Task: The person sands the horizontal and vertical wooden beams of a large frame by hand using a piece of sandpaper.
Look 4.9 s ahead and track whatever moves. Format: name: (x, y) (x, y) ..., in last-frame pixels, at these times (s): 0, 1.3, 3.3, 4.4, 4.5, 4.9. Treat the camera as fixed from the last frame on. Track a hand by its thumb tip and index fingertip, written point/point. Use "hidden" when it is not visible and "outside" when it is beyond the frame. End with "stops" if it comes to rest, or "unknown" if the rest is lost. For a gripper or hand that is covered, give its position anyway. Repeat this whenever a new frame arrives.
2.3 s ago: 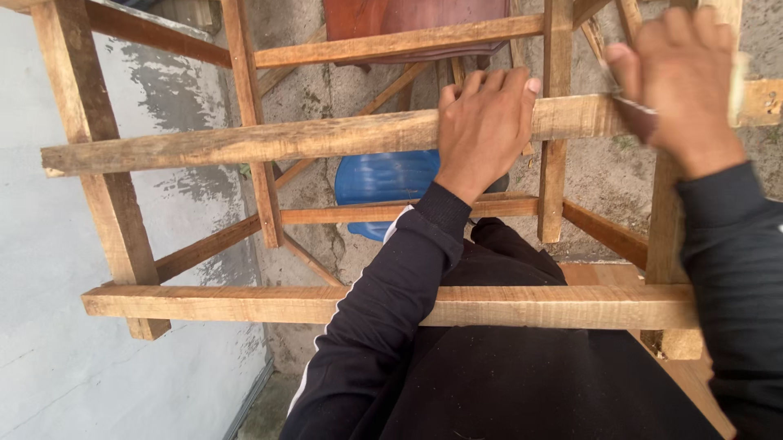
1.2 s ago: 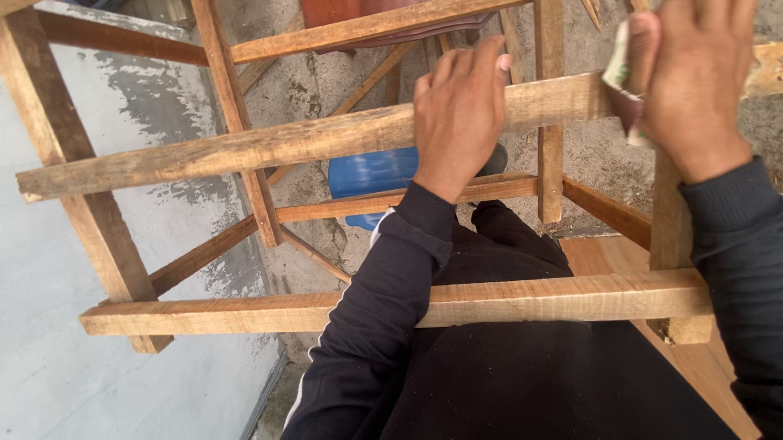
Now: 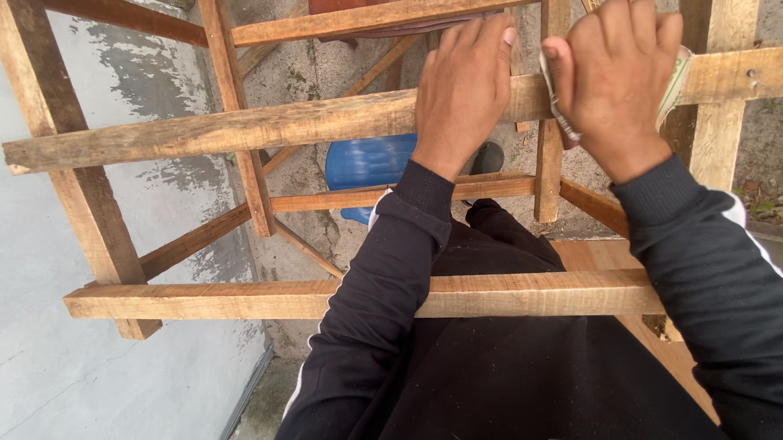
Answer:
folded maroon sandpaper: (564, 116) (533, 127) (594, 97) (629, 95) (647, 94) (589, 92)
left hand: (513, 40)/(509, 26) (494, 29)/(496, 26) (484, 49)/(479, 35) (494, 54)/(487, 32) unknown
right hand: (564, 48)/(586, 62) (531, 128)/(559, 96) (579, 127)/(629, 50) (594, 119)/(630, 61) (605, 123)/(638, 52) (549, 127)/(602, 66)

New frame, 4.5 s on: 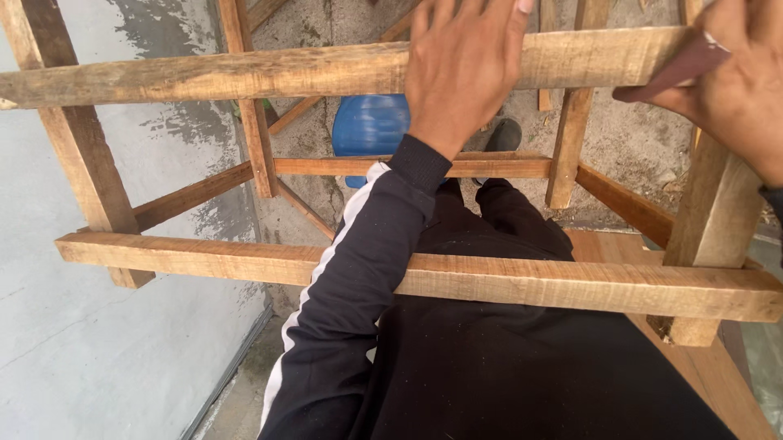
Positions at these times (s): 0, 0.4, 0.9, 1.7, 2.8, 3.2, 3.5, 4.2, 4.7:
folded maroon sandpaper: (685, 66) (621, 59) (646, 65) (589, 69) (557, 65) (635, 70) (545, 68) (665, 76) (670, 74)
right hand: (633, 99)/(681, 16) (571, 98)/(639, 28) (587, 99)/(658, 23) (560, 97)/(617, 35) (506, 104)/(533, 20) (563, 98)/(606, 51) (540, 102)/(592, 7) (628, 109)/(700, 41) (631, 104)/(697, 25)

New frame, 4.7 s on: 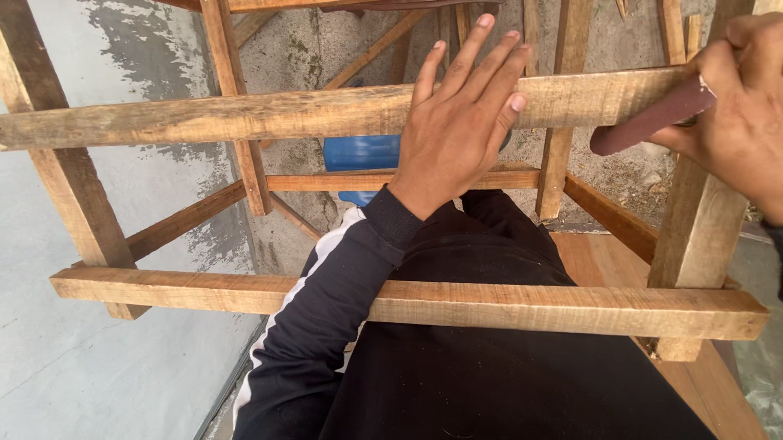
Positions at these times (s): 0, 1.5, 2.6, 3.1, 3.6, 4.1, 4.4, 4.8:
folded maroon sandpaper: (663, 114) (643, 59) (539, 79) (491, 72) (457, 55) (472, 54) (441, 69) (410, 75)
left hand: (521, 99)/(524, 48) (483, 62)/(481, 28) (487, 63)/(484, 28) (422, 122)/(417, 59) (395, 127)/(378, 49) (414, 161)/(377, 40) (416, 161)/(377, 44) (413, 166)/(370, 42)
right hand: (625, 139)/(690, 69) (615, 75)/(609, 67) (531, 100)/(530, 73) (482, 76)/(491, 82) (446, 68)/(454, 60) (449, 66)/(466, 68) (426, 76)/(452, 83) (384, 86)/(411, 79)

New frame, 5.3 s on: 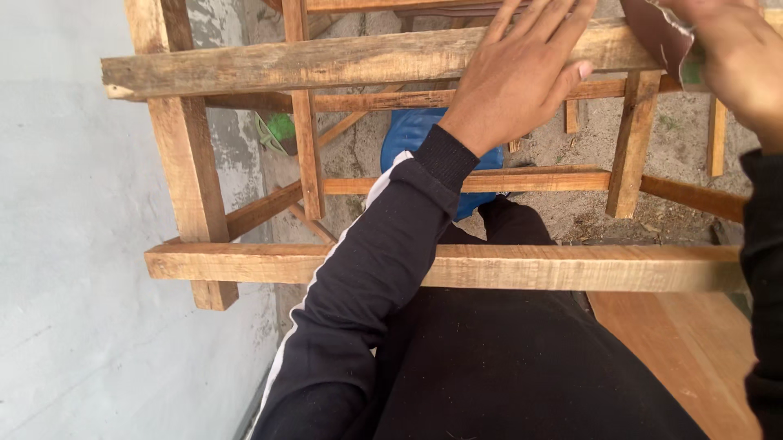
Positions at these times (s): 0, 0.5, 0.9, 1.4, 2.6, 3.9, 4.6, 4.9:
folded maroon sandpaper: (661, 34) (661, 65) (587, 81) (638, 78) (626, 69) (552, 83) (536, 90) (515, 87)
left hand: (589, 63)/outside (543, 65)/(537, 4) (552, 41)/outside (551, 47)/(546, 5) (524, 43)/(510, 56) (463, 58)/(459, 24) (459, 48)/(456, 46) (467, 46)/(459, 48)
right hand: (676, 26)/(661, 2) (627, 112)/(701, 25) (579, 96)/(644, 52) (620, 93)/(670, 44) (612, 95)/(631, 55) (542, 97)/(570, 36) (548, 111)/(578, 64) (517, 102)/(540, 51)

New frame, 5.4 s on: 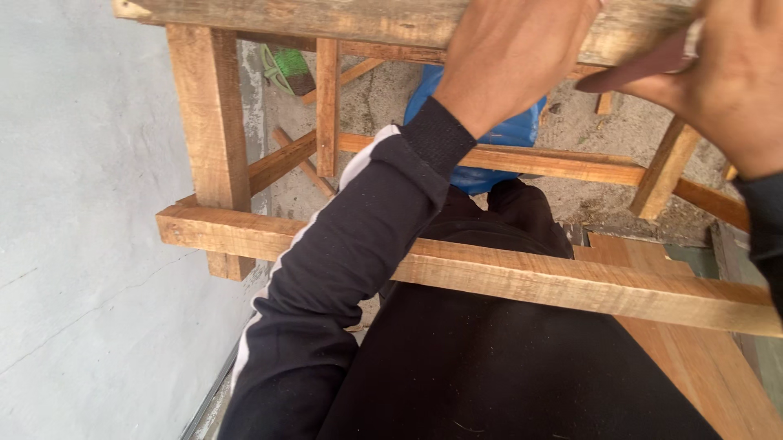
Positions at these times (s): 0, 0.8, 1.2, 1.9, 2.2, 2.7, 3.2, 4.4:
folded maroon sandpaper: (651, 61) (653, 51) (744, 71) (687, 68) (720, 64) (609, 51) (605, 51) (554, 37)
left hand: outside/(576, 4) outside/(559, 14) outside/(563, 13) outside/(551, 20) outside/(562, 16) outside/(586, 4) outside outside
right hand: (615, 83)/outside (619, 84)/(669, 23) (642, 97)/(690, 38) (658, 98)/(703, 50) (650, 96)/(686, 55) (601, 86)/(653, 15) (587, 79)/outside (567, 79)/(631, 20)

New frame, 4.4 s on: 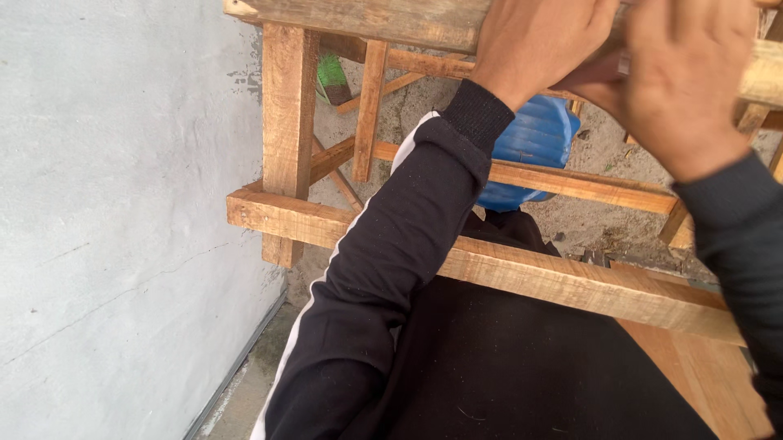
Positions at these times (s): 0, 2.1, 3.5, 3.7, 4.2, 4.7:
folded maroon sandpaper: (599, 68) (520, 58) (476, 60) (533, 62) (552, 69) (534, 72)
left hand: outside/(582, 16) (483, 41)/(470, 46) outside outside outside outside
right hand: (607, 108)/(674, 60) (511, 75)/(541, 55) (467, 70)/(512, 23) (490, 79)/(552, 28) (515, 101)/(573, 52) (500, 95)/(559, 51)

